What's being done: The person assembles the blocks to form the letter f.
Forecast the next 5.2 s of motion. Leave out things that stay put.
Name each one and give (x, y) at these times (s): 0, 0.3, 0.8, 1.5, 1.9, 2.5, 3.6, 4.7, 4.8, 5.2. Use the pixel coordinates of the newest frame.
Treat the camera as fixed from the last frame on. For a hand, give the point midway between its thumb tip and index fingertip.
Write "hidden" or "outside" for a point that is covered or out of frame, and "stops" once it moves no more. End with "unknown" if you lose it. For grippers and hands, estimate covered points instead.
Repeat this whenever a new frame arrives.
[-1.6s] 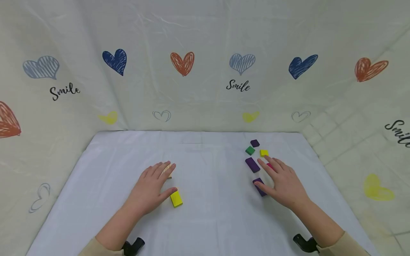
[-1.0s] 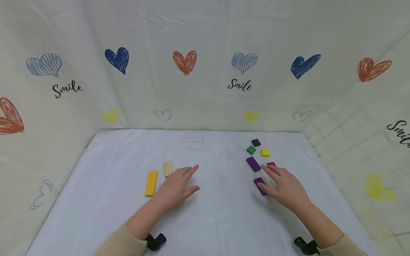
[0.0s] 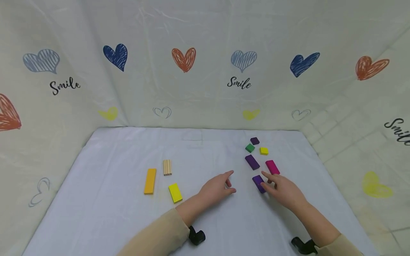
purple rectangular block: (259, 184) (259, 184) (259, 184) (257, 185) (255, 184) (237, 185) (211, 190) stops
left hand: (240, 182) (249, 184) (260, 184) (261, 185) (259, 186) (240, 187) (214, 192) (208, 188) (206, 188) (196, 187)
right hand: (267, 181) (266, 183) (265, 182) (263, 183) (262, 182) (245, 185) (218, 191) stops

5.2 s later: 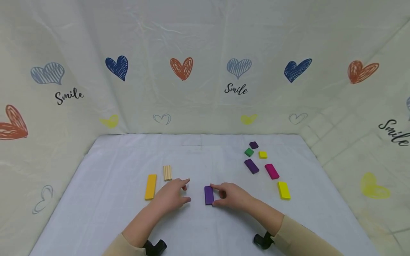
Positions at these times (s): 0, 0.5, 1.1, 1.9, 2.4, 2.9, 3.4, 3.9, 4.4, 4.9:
yellow rectangular block: (175, 197) (175, 197) (176, 197) (177, 198) (180, 195) (188, 183) (200, 177) (207, 178) stops
left hand: (195, 191) (180, 196) (182, 198) (184, 199) (185, 192) (194, 180) (206, 172) (213, 173) stops

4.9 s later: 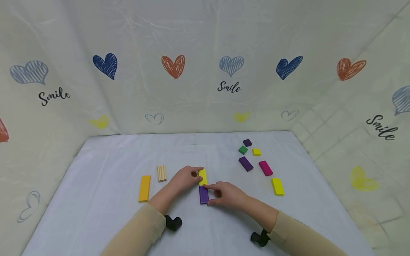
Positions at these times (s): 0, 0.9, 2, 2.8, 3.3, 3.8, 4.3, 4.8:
left hand: (208, 175) (206, 179) (201, 174) (160, 176) (150, 182) stops
right hand: (211, 196) (211, 188) (210, 187) (210, 190) (211, 195) stops

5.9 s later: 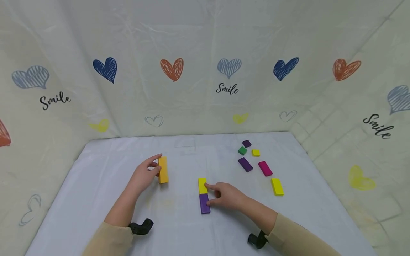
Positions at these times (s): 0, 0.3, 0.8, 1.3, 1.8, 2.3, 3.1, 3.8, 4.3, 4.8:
long orange block: (163, 170) (181, 164) (198, 163) (202, 166) stops
left hand: (166, 161) (184, 155) (202, 155) (206, 159) (205, 160) (205, 162) (205, 162) (205, 161) (203, 160) (196, 161)
right hand: (211, 196) (210, 196) (211, 195) (210, 195) (210, 195) (210, 195) (210, 191) (210, 191) (209, 187) (209, 187)

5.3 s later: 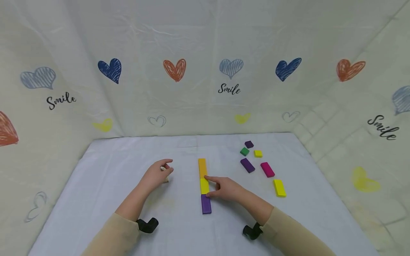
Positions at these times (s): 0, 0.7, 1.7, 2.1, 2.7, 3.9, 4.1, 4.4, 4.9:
striped wooden block: (164, 174) (164, 174) (165, 174) (168, 168) (180, 164) (191, 162) stops
left hand: (178, 165) (170, 173) (168, 173) (173, 168) (186, 166) (195, 163) stops

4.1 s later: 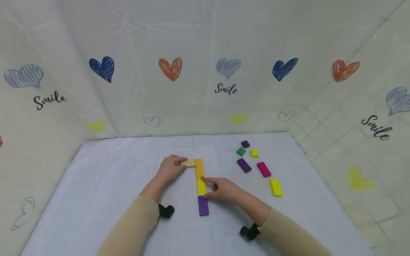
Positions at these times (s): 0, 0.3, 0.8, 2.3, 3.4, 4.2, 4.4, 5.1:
yellow rectangular block: (276, 188) (276, 188) (276, 188) (276, 188) (275, 186) (258, 176) (249, 171) (216, 163)
right hand: (207, 188) (207, 188) (208, 187) (273, 181) (281, 186) (263, 177) (254, 173) (221, 164)

